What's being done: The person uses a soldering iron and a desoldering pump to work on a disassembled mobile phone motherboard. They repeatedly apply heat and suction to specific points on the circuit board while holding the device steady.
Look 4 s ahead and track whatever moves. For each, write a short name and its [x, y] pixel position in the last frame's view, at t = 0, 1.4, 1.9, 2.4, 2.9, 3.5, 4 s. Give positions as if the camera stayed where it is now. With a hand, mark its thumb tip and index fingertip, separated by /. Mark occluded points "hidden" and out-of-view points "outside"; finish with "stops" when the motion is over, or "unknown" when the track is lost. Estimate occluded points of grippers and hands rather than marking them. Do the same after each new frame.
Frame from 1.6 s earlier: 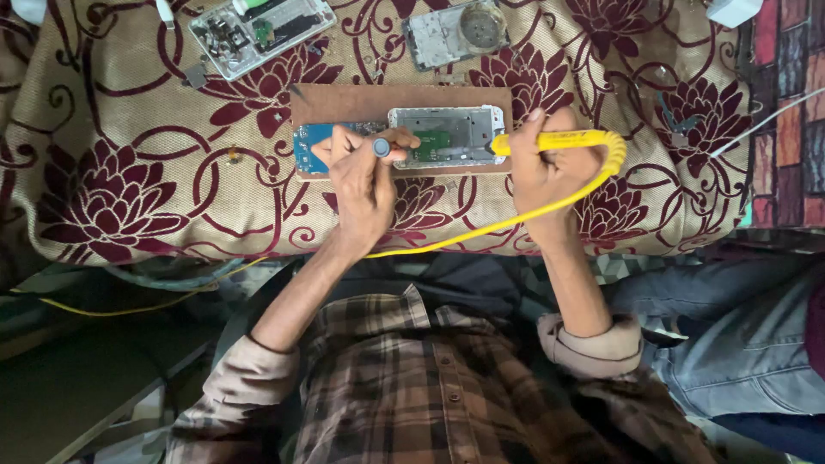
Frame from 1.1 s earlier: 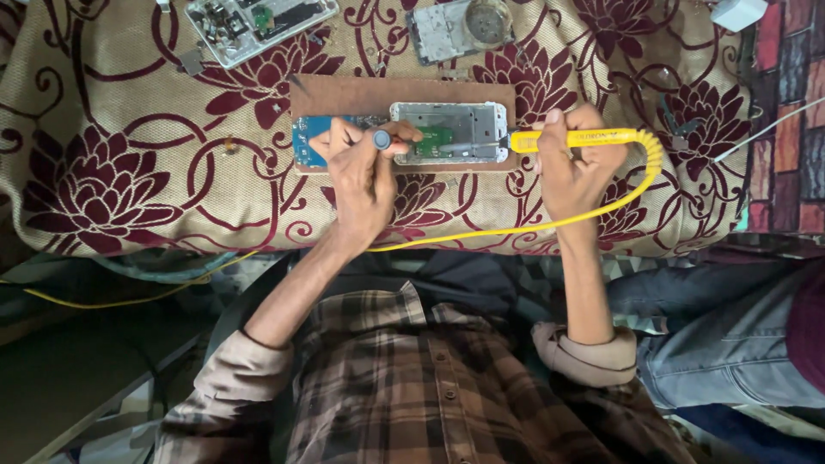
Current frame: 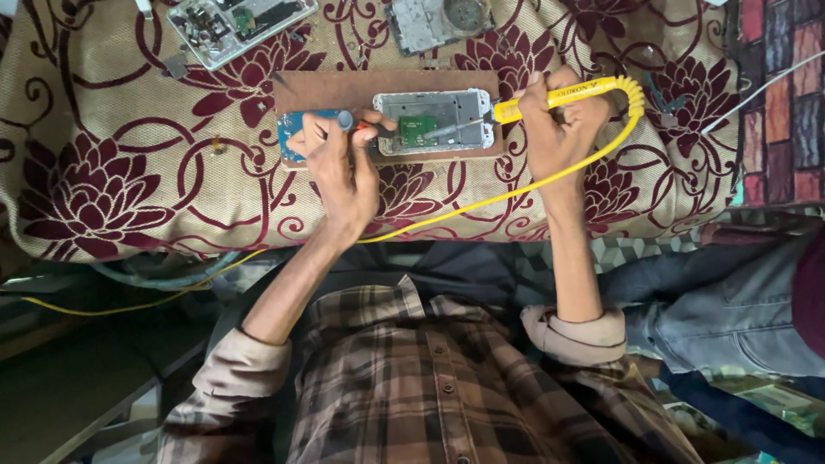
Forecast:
yellow soldering iron: [522, 108] [508, 126] [544, 160] [533, 152] [530, 130] [533, 109] [541, 131]
orange screwdriver with grey cap: [353, 122] [366, 125] [379, 140] [389, 149] [386, 146] [376, 142] [377, 142]
left hand: [361, 126]/[369, 124] [370, 128]/[385, 131] [385, 148]/[398, 144] [392, 147]/[403, 144] [398, 148]/[405, 145] [390, 146]/[397, 138] [392, 143]/[398, 138]
right hand: [529, 80]/[536, 111] [521, 97]/[516, 132] [591, 146]/[558, 155] [570, 137]/[543, 149] [549, 106]/[545, 139] [549, 80]/[560, 121] [566, 105]/[559, 147]

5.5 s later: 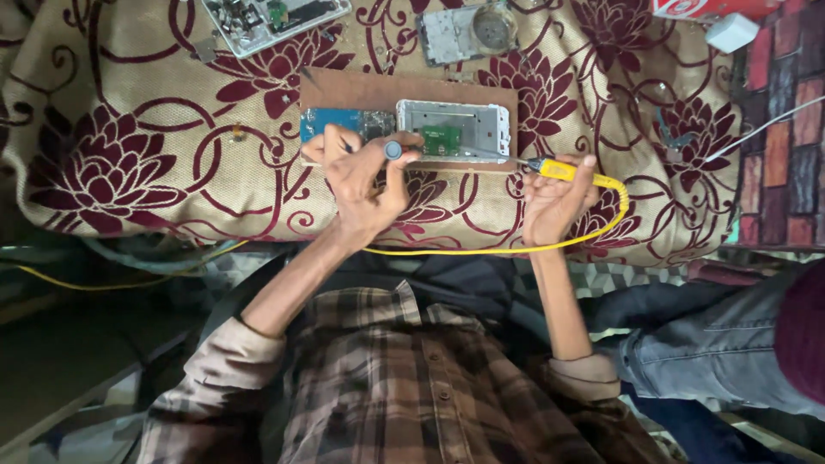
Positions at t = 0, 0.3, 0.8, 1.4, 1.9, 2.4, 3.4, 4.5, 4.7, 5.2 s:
yellow soldering iron: [557, 169] [545, 172] [537, 180] [539, 180] [548, 163] [546, 152] [540, 135] [539, 154] [539, 156] [551, 163]
orange screwdriver with grey cap: [396, 150] [376, 143] [381, 145] [386, 145] [394, 144] [405, 139] [388, 134] [385, 132] [384, 133] [382, 138]
left hand: [408, 152]/[415, 150] [381, 146]/[396, 145] [390, 148]/[400, 146] [402, 145]/[406, 145] [406, 148]/[413, 147] [417, 142]/[418, 143] [403, 138]/[409, 141] [402, 140]/[406, 140] stops
right hand: [597, 165]/[560, 161] [587, 180]/[550, 163] [577, 176]/[542, 172] [572, 174]/[545, 175] [580, 145]/[565, 164] [573, 132]/[580, 168] [565, 108]/[571, 152] [560, 123]/[559, 164] [568, 135]/[553, 168] [593, 149]/[563, 161]

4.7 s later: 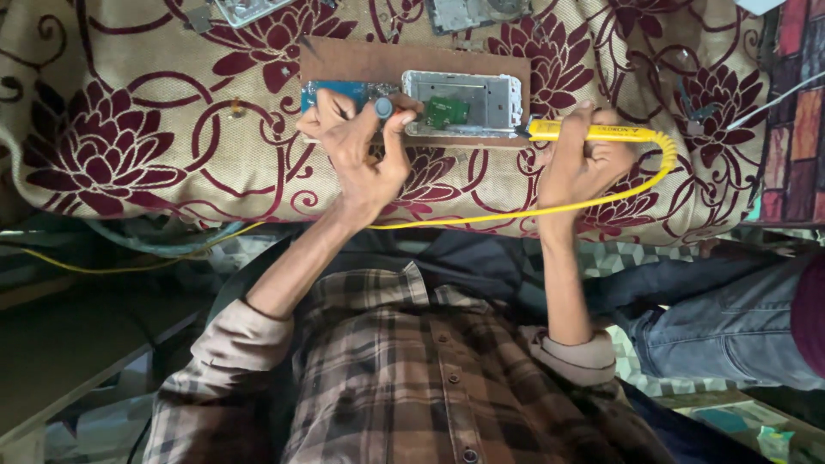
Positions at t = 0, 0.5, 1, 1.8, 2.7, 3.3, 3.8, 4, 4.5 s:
yellow soldering iron: [550, 130] [563, 138] [552, 144] [561, 137] [551, 126] [575, 137] [567, 138] [563, 130] [559, 109]
right hand: [582, 108]/[566, 143] [607, 123]/[574, 136] [597, 137]/[561, 139] [602, 123]/[571, 136] [591, 106]/[575, 147] [624, 126]/[591, 133] [609, 124]/[579, 133] [601, 109]/[584, 126] [593, 83]/[594, 121]

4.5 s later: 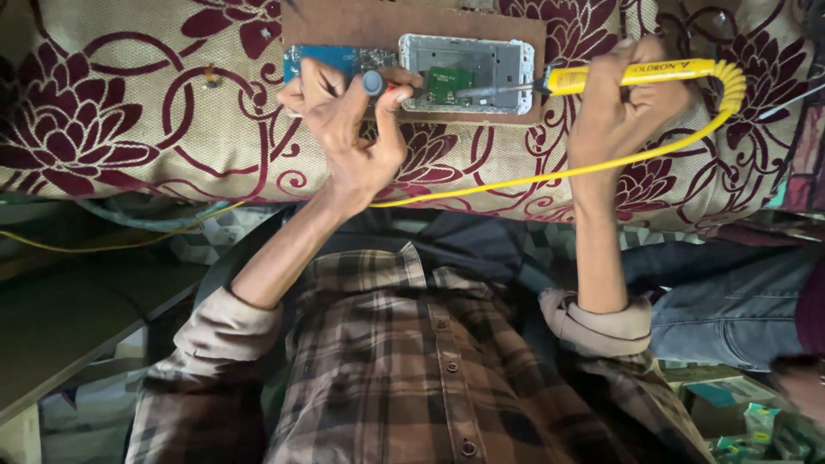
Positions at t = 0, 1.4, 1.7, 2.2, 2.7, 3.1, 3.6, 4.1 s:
yellow soldering iron: [574, 80] [569, 60] [565, 59] [551, 131] [497, 145] [506, 155] [496, 169] [491, 172]
orange screwdriver with grey cap: [383, 85] [381, 78] [378, 75] [369, 68] [364, 69] [372, 72] stops
left hand: [400, 87]/[415, 89] [396, 82]/[412, 90] [394, 80]/[409, 83] [386, 73]/[383, 76] [381, 74]/[387, 72] [390, 76]/[399, 77] stops
right hand: [614, 50]/[611, 95] [590, 11]/[593, 49] [601, 23]/[576, 54] [593, 134]/[554, 119] [522, 156]/[505, 138] [534, 164]/[516, 146] [510, 180]/[506, 159] [507, 188]/[502, 164]

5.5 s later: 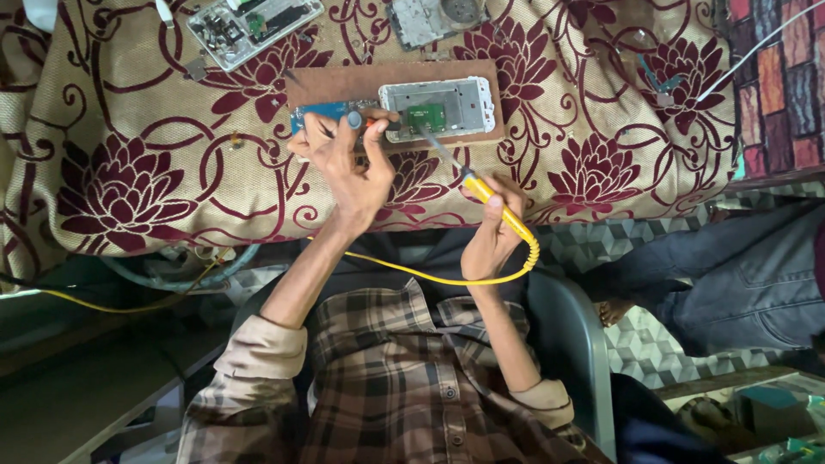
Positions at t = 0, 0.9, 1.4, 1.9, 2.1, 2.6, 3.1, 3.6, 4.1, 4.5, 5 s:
yellow soldering iron: [480, 188] [485, 181] [485, 183] [488, 183] [496, 179] [502, 174] [494, 171] [499, 166] [547, 167] [555, 135] [581, 124]
orange screwdriver with grey cap: [365, 121] [361, 119] [364, 119] [364, 120] [365, 119] [366, 120] [363, 120] [366, 121] [363, 123] [390, 106] [377, 109]
left hand: [379, 124]/[379, 128] [375, 122]/[379, 124] [378, 123]/[384, 126] [379, 122]/[385, 125] [380, 123]/[386, 126] [379, 123]/[383, 125] [379, 122]/[385, 123] [379, 123]/[381, 127] [377, 125]/[373, 127] [403, 112]/[413, 111] [386, 116]/[398, 107]
right hand: [496, 196]/[490, 179] [502, 190]/[494, 174] [501, 193]/[493, 175] [508, 193]/[496, 176] [516, 190]/[501, 173] [525, 181]/[501, 171] [515, 178]/[492, 168] [521, 171]/[494, 168] [570, 182]/[554, 157] [569, 152]/[563, 128] [599, 147]/[591, 115]

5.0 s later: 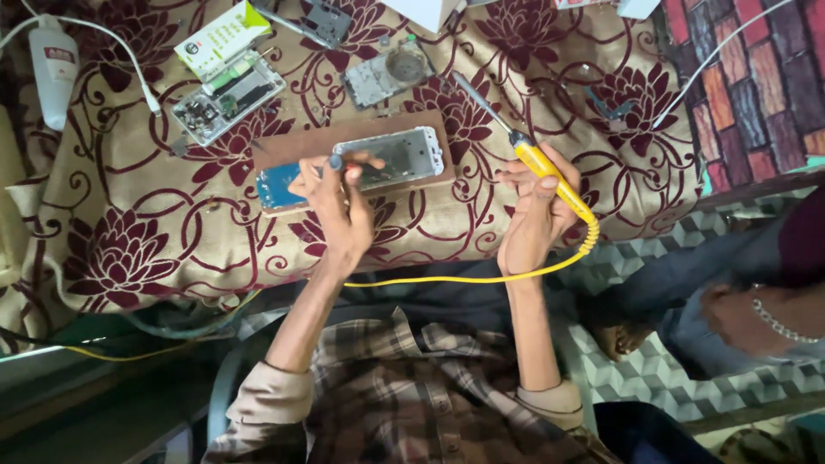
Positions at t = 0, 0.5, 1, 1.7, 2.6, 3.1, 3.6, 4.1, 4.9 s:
yellow soldering iron: [534, 159] [530, 152] [532, 159] [536, 174] [533, 149] [516, 156] [509, 154] [515, 143] [501, 104]
orange screwdriver with grey cap: [343, 164] [355, 170] [353, 165] [336, 139] [372, 127] [332, 96] [354, 97] [335, 122] [306, 180]
left hand: [352, 169]/[363, 160] [362, 173]/[371, 169] [357, 177]/[369, 163] [339, 138]/[350, 128] [378, 141]/[397, 135] [336, 110]/[356, 92] [352, 129]/[368, 98] [336, 147]/[356, 124] [309, 159]/[309, 154]
right hand: [551, 179]/[545, 149] [553, 167]/[536, 139] [560, 168]/[535, 141] [564, 181]/[540, 157] [566, 165]/[531, 134] [543, 175]/[515, 141] [538, 171]/[511, 137] [535, 158]/[519, 128] [506, 108]/[502, 95]

